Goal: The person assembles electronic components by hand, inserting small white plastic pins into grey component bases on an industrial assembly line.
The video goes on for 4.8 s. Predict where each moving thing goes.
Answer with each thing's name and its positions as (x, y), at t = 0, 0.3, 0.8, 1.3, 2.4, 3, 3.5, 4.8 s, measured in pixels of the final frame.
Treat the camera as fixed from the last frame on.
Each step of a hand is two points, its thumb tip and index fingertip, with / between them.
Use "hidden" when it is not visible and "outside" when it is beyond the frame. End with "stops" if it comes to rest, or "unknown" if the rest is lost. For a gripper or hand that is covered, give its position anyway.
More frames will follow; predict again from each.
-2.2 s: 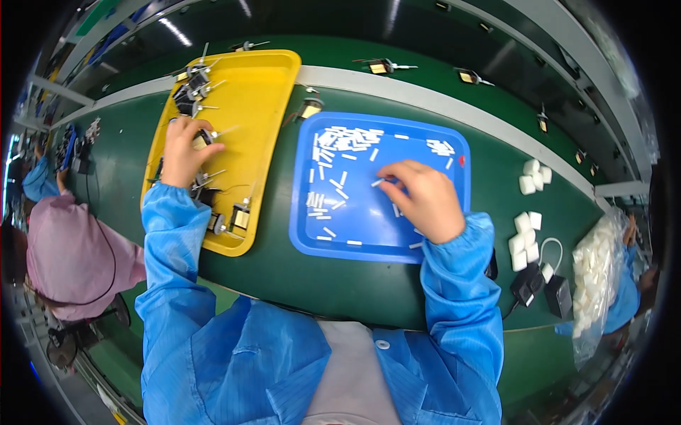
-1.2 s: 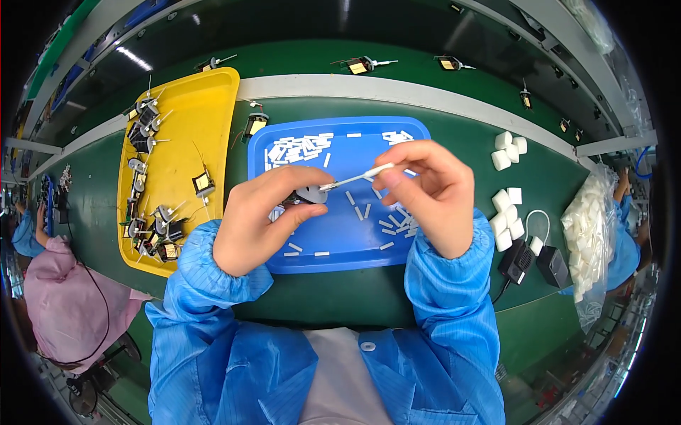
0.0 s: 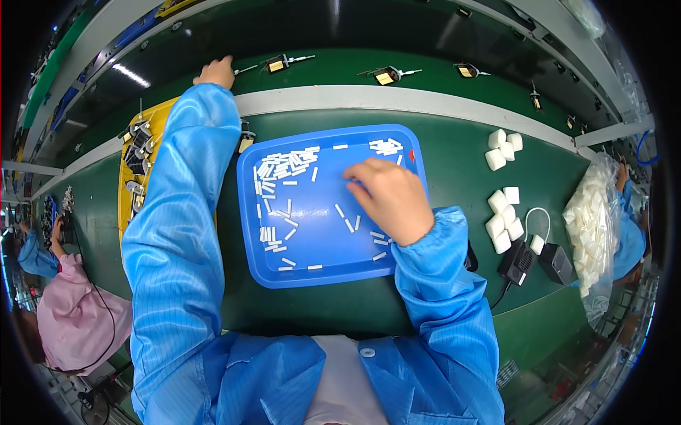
black and grey component with shaft: (229, 72) (246, 72) (267, 200) (276, 241) (294, 229) (290, 79) (425, 96) (425, 96)
black and grey component with shaft: (196, 204) (196, 204) (196, 204) (196, 204) (196, 204) (196, 204) (196, 204) (180, 228)
small white plastic pin: hidden hidden (372, 181) (367, 187) (333, 203) (314, 72) hidden hidden
left hand: (233, 69)/(237, 58) (244, 76)/(240, 66) (295, 197)/(298, 176) (311, 229)/(314, 205) (326, 221)/(324, 198) (305, 84)/(305, 67) (184, 147)/(184, 123) (194, 234)/(193, 209)
right hand: (360, 184)/(358, 175) (360, 193)/(353, 184) (379, 183)/(380, 169) (375, 187)/(376, 172) (339, 198)/(349, 198) (392, 138)/(385, 121) (353, 200)/(358, 187) (351, 234)/(350, 221)

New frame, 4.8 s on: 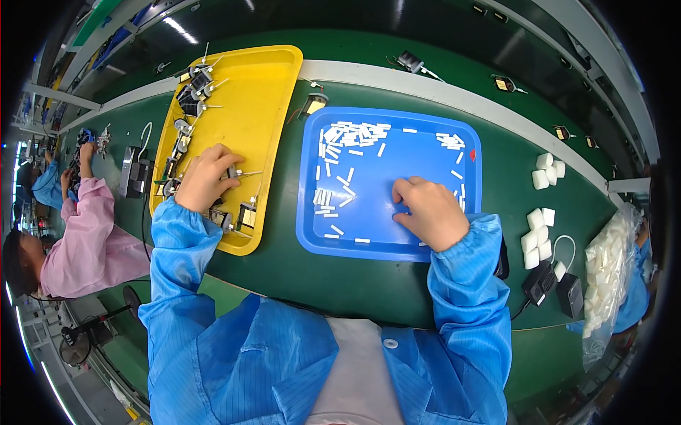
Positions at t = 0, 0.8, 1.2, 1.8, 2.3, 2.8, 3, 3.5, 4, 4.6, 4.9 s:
black and grey component with shaft: (228, 173) (352, 164) (378, 182) (406, 194) (428, 166) (421, 174) (424, 181) (417, 176) (409, 177) (411, 192) (408, 187)
small white plastic pin: hidden (402, 163) (435, 161) (399, 186) (427, 172) (429, 175) (425, 181) (442, 179) (440, 196) (425, 203) (431, 199)
left hand: (235, 187)/(240, 160) (340, 188)/(356, 156) (353, 194)/(371, 171) (363, 198)/(390, 171) (377, 188)/(402, 164) (372, 193)/(396, 170) (372, 198)/(397, 177) (372, 197)/(397, 177) (371, 208)/(396, 187) (372, 215)/(400, 197) (373, 211)/(402, 192)
right hand: (399, 216)/(401, 202) (405, 179)/(403, 165) (442, 165)/(440, 149) (405, 182)/(415, 184) (432, 168)/(437, 172) (430, 180)/(438, 177) (431, 184)/(437, 181) (439, 183)/(442, 177) (443, 206)/(445, 191) (428, 208)/(432, 204) (433, 196)/(435, 190)

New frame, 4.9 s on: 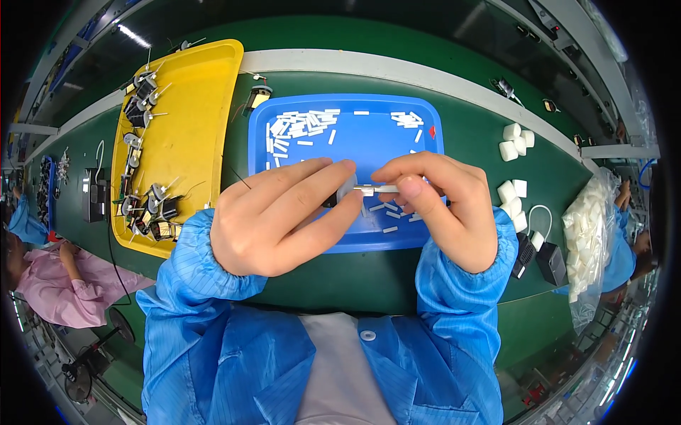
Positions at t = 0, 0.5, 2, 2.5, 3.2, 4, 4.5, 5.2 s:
black and grey component with shaft: (340, 193) (334, 191) (427, 40) stops
black and grey component with shaft: (185, 45) (185, 45) (238, 32) (250, 100) (298, 215) (379, 94) (431, 57) (431, 57)
small white plastic pin: hidden hidden hidden hidden (385, 174) (394, 99) hidden hidden
left hand: (322, 210)/(349, 186) (311, 211)/(340, 193) (241, 42)/(241, 28) (279, 97)/(275, 95) (322, 216)/(318, 188) (371, 110)/(371, 90) (270, 69)/(275, 45) (150, 131)/(140, 125)
right hand: (387, 186)/(389, 179) (387, 191)/(392, 176) (369, 170)/(367, 152) (385, 170)/(390, 164) (391, 178)/(387, 158) (405, 118)/(414, 108) (403, 157)/(405, 136) (407, 168)/(407, 151)

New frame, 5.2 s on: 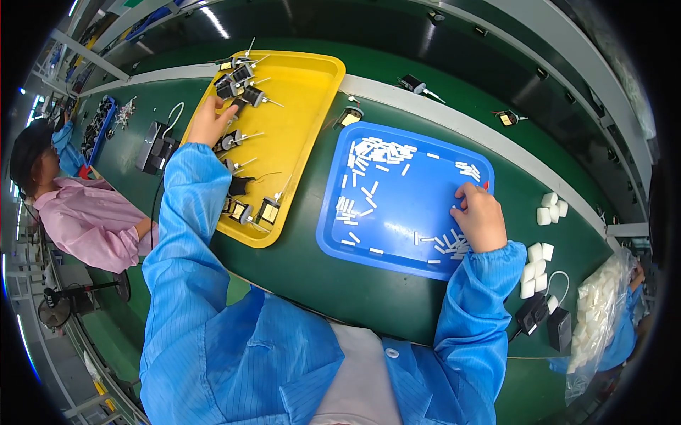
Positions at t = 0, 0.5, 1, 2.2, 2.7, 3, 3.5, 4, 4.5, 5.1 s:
black and grey component with shaft: (225, 110) (240, 89) (362, 169) (409, 230) (428, 75) (422, 81) stops
black and grey component with shaft: (253, 97) (253, 97) (253, 97) (253, 97) (253, 97) (253, 97) (267, 100) (384, 149) (444, 213) (457, 226)
small white plastic pin: hidden hidden (453, 192) (433, 228) (435, 82) hidden hidden hidden hidden hidden
small white plastic pin: hidden hidden hidden hidden hidden hidden hidden hidden (472, 199) (437, 220)
left hand: (235, 111)/(225, 102) (241, 107)/(231, 84) (339, 181)/(327, 162) (391, 240)/(392, 248) (418, 75)/(430, 66) (373, 67)/(374, 43) (261, 113)/(265, 86) (325, 126)/(343, 127) (392, 225)/(406, 207) (390, 229)/(413, 215)
right hand: (457, 213)/(461, 198) (455, 212)/(455, 202) (457, 197)/(459, 184) (439, 225)/(447, 220) (495, 178)/(503, 160) (474, 183)/(476, 174) (459, 212)/(462, 201) (416, 235)/(418, 228) (480, 199)/(477, 187) (447, 216)/(451, 209)

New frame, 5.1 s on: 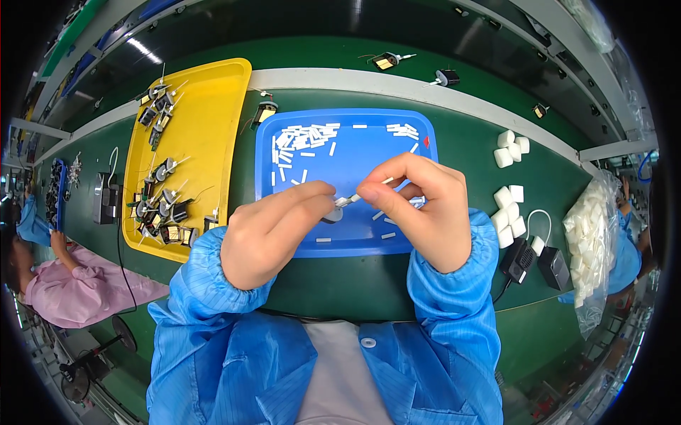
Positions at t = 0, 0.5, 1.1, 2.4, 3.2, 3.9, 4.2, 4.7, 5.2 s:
black and grey component with shaft: (331, 211) (339, 100) (497, 98) stops
black and grey component with shaft: hidden hidden hidden (267, 185) (289, 232) (299, 235) (321, 230) (340, 165) (390, 64)
small white plastic pin: (354, 198) (357, 88) hidden hidden hidden hidden hidden hidden hidden
small white plastic pin: hidden hidden hidden hidden (327, 200) (333, 198) (323, 222) (354, 161) hidden
left hand: (311, 220)/(325, 200) (334, 108)/(341, 93) (164, 159)/(176, 131) (275, 163)/(308, 148) (297, 237)/(306, 197) (307, 245)/(304, 218) (320, 242)/(317, 214) (341, 175)/(340, 146) (278, 65)/(273, 41)
right hand: (364, 190)/(368, 181) (393, 142)/(399, 114) (405, 178)/(409, 159) (381, 204)/(375, 194) (339, 202)/(327, 190) (343, 197)/(335, 183) (332, 212)/(340, 210) (365, 157)/(371, 155) (380, 159)/(378, 151)

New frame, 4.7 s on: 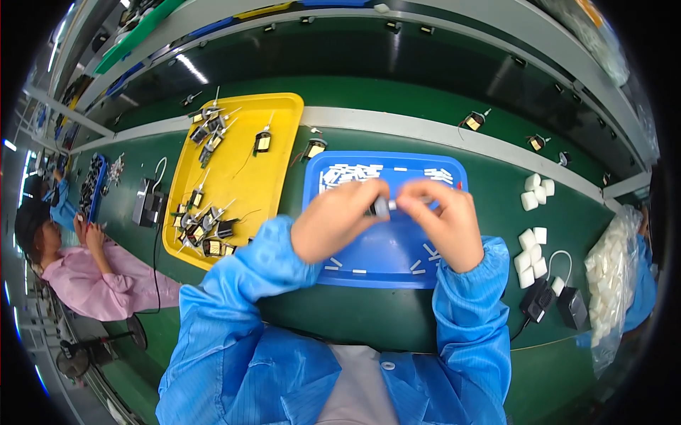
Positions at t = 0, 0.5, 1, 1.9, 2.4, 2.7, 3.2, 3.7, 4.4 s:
black and grey component with shaft: (379, 206) (428, 110) stops
black and grey component with shaft: (263, 140) (266, 149) (269, 158) (367, 228) (401, 204) (425, 144) (376, 83) (401, 100) (401, 100)
small white plastic pin: hidden hidden (384, 205) (429, 203) (398, 203) (417, 146) hidden hidden hidden
left hand: (380, 215)/(381, 189) (326, 105)/(322, 81) (268, 156)/(263, 146) (335, 219)/(365, 202) (363, 203)/(396, 177) (382, 149)/(397, 135) (355, 84)/(349, 65) (249, 143)/(242, 123) (251, 143)/(254, 135)
right hand: (403, 202)/(408, 200) (416, 203)/(414, 196) (392, 211)/(385, 200) (429, 207)/(428, 191) (406, 200)/(416, 204) (438, 171)/(449, 156) (454, 180)/(451, 176) (429, 186)/(427, 184) (386, 204)/(372, 180)

